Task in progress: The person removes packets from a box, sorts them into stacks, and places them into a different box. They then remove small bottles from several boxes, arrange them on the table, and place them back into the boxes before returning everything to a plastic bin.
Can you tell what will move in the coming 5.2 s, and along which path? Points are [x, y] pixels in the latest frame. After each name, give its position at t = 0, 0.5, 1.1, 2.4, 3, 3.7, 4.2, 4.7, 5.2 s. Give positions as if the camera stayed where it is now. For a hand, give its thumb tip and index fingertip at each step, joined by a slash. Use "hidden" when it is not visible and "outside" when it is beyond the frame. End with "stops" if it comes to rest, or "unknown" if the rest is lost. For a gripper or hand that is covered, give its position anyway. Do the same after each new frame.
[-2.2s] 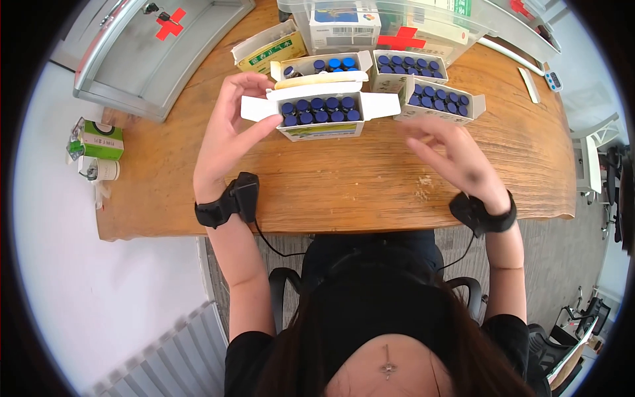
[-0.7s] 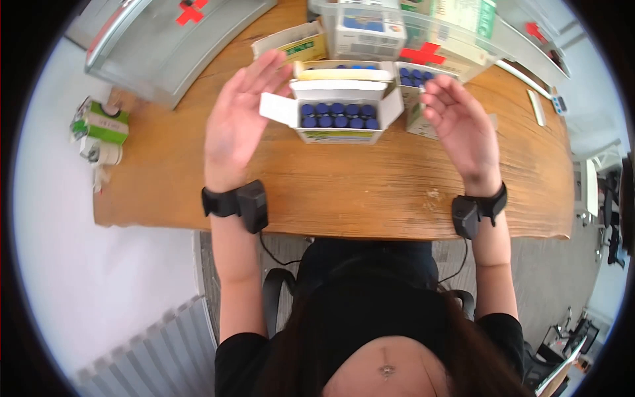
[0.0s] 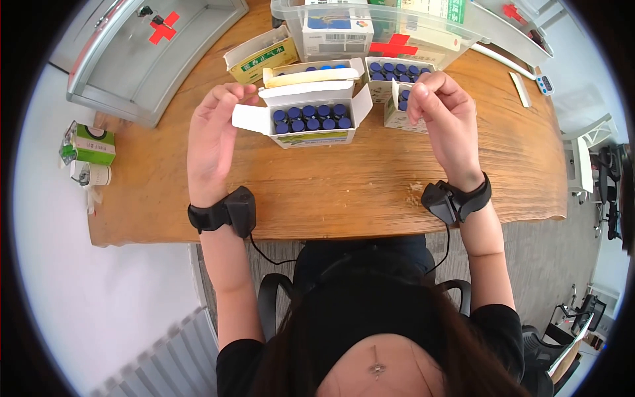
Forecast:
small brown bottle with blue cap: [339, 110] [339, 110] [339, 110] [340, 110] [351, 94] [377, 109] [388, 113] [386, 137] [385, 133]
left hand: [226, 94]/[234, 104] [264, 106]/[266, 96] [267, 116]/[274, 102] [283, 134]/[283, 88] [283, 133]/[280, 84] stops
right hand: [419, 87]/[414, 98] [370, 122]/[368, 113] [368, 124]/[370, 119] [354, 108]/[346, 99] [375, 83]/[369, 70] [412, 93]/[395, 80] [416, 102]/[404, 90] [398, 138]/[398, 125] [397, 137]/[398, 124]

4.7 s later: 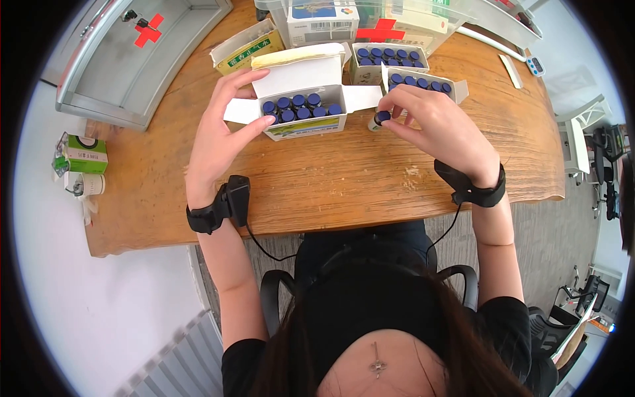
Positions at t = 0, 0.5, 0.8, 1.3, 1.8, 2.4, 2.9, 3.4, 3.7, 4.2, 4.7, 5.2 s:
white and green medicine carton: [303, 107] [301, 106] [301, 106] [302, 108] [302, 108] [302, 108] [301, 111] [301, 110] [302, 110] [302, 111] [310, 109] [319, 107]
left hand: [272, 121]/[267, 73] [272, 121]/[265, 73] [271, 120]/[266, 74] [240, 101]/[238, 81] [289, 86]/[305, 83] [298, 117]/[304, 110] [284, 114]/[294, 87] [287, 119]/[293, 86] [286, 115]/[292, 85] [291, 116]/[302, 94] [306, 116]/[315, 92] [314, 115]/[320, 97]
right hand: [390, 121]/[390, 108] [389, 120]/[390, 107] [394, 117]/[395, 105] [389, 111]/[406, 108] [421, 57]/[379, 101] [362, 100]/[364, 105] [346, 107]/[332, 94] [344, 108]/[326, 90] [345, 105]/[332, 90] [344, 105]/[336, 95] stops

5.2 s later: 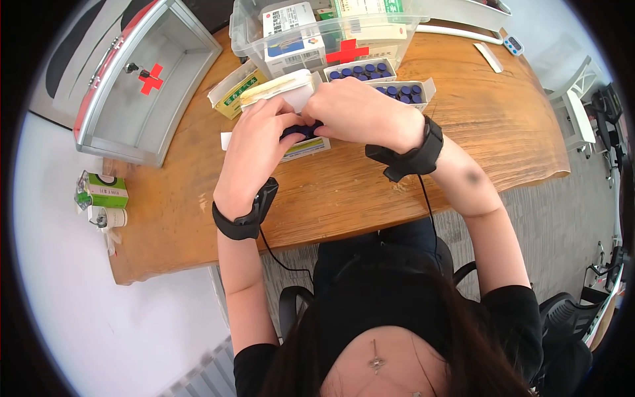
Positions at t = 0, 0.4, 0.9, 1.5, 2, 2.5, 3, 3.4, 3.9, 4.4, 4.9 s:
white and green medicine carton: [296, 131] [295, 134] [280, 144] stops
small brown bottle with blue cap: [316, 126] [314, 118] [337, 104] [384, 129] [377, 130] [375, 130] hidden hidden hidden hidden hidden
small brown bottle with blue cap: hidden [299, 130] [292, 128] [327, 132] [352, 138] [351, 137] [337, 145] stops
left hand: [298, 138]/[301, 122] [297, 136]/[299, 120] [296, 133]/[296, 119] [314, 134]/[309, 119] [346, 141]/[343, 128] [344, 142]/[344, 125] [266, 140]/[269, 124] [271, 140]/[274, 123] [273, 142]/[275, 125] [274, 143]/[277, 131] [275, 139]/[278, 126]
right hand: [321, 127]/[313, 120] [320, 118]/[314, 112] [358, 94]/[350, 82] [395, 123]/[392, 114] [382, 126]/[380, 117] [386, 127]/[382, 117] [322, 119]/[316, 112] [308, 127]/[294, 117] [301, 128]/[293, 114] [293, 131]/[288, 119] [297, 126]/[288, 119]

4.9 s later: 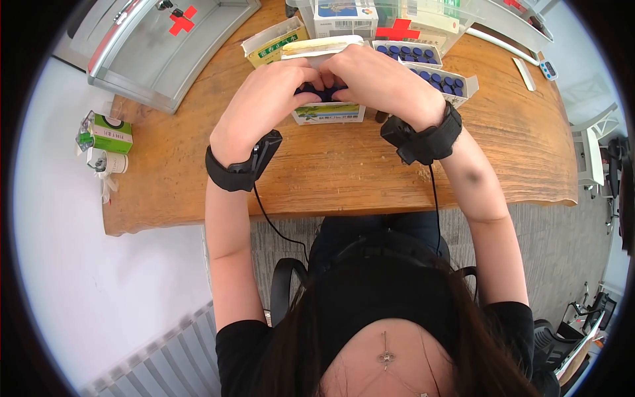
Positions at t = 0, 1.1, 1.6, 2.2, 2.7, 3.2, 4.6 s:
small brown bottle with blue cap: hidden [338, 88] [370, 70] [437, 111] stops
small brown bottle with blue cap: hidden hidden [380, 85] [442, 119] [443, 118] [445, 118] hidden
small brown bottle with blue cap: hidden hidden hidden [317, 95] [317, 88] hidden [380, 125]
left hand: [311, 97]/[317, 85] [315, 102]/[321, 93] [317, 104]/[329, 91] [321, 101]/[328, 94] [316, 84]/[324, 80] [362, 121]/[377, 117] [295, 103]/[296, 94]
right hand: [337, 89]/[329, 79] [341, 85]/[338, 80] [381, 70]/[378, 50] [442, 109]/[442, 100] [446, 115]/[444, 95] [451, 118]/[447, 99] [349, 95]/[347, 88]

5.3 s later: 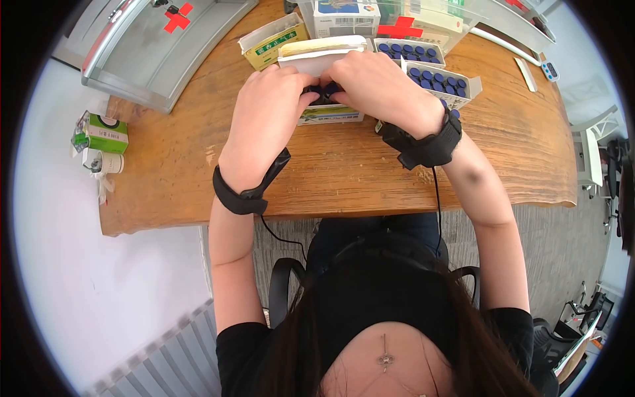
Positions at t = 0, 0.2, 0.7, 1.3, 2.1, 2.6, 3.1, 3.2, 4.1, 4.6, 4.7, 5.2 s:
small brown bottle with blue cap: [330, 90] [328, 87] [372, 77] [424, 130] [426, 128] [431, 124] stops
small brown bottle with blue cap: [313, 92] [310, 90] [306, 81] [410, 141] [406, 126] stops
left hand: [310, 97]/[312, 86] [306, 93]/[311, 79] [305, 78]/[303, 72] [404, 149]/[411, 135] [398, 112]/[400, 101] [297, 103]/[307, 91] [319, 110]/[334, 97] [321, 112]/[338, 100] [323, 118]/[332, 105] [322, 113]/[329, 106] [323, 113]/[331, 105] [332, 103]/[335, 99]
right hand: [337, 91]/[331, 81] [333, 89]/[326, 80] [387, 81]/[386, 66] [433, 133]/[436, 127] [442, 131]/[444, 119] [365, 127]/[353, 109] [371, 137]/[352, 121] [369, 139]/[354, 124] [368, 138]/[358, 128] [368, 132]/[351, 117] [368, 132]/[357, 121] [367, 124]/[358, 114]

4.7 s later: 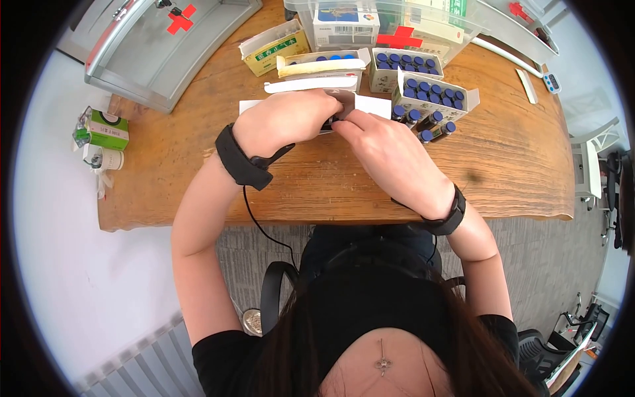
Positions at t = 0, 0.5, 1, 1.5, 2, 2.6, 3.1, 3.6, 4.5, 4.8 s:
small brown bottle with blue cap: hidden hidden hidden [337, 107] [312, 53] [508, 139] [475, 149] [468, 147] [457, 144] [453, 146]
small brown bottle with blue cap: hidden hidden hidden hidden [283, 61] [488, 135] hidden hidden [456, 176] [453, 169]
left hand: [318, 121]/[327, 114] [328, 113]/[331, 108] [321, 120]/[332, 107] [322, 111]/[335, 94] [303, 72]/[303, 33] [486, 148]/[492, 123] [467, 160]/[473, 147] [452, 149]/[464, 140] [455, 154]/[468, 132] [442, 191]/[458, 184]
right hand: [361, 143]/[350, 132] [361, 135]/[352, 125] [360, 123]/[354, 104] [359, 114]/[357, 97] [349, 107]/[350, 78] [498, 146]/[505, 131] [475, 156]/[479, 149] [460, 149]/[463, 140] [457, 162]/[460, 132] [453, 157]/[454, 128]

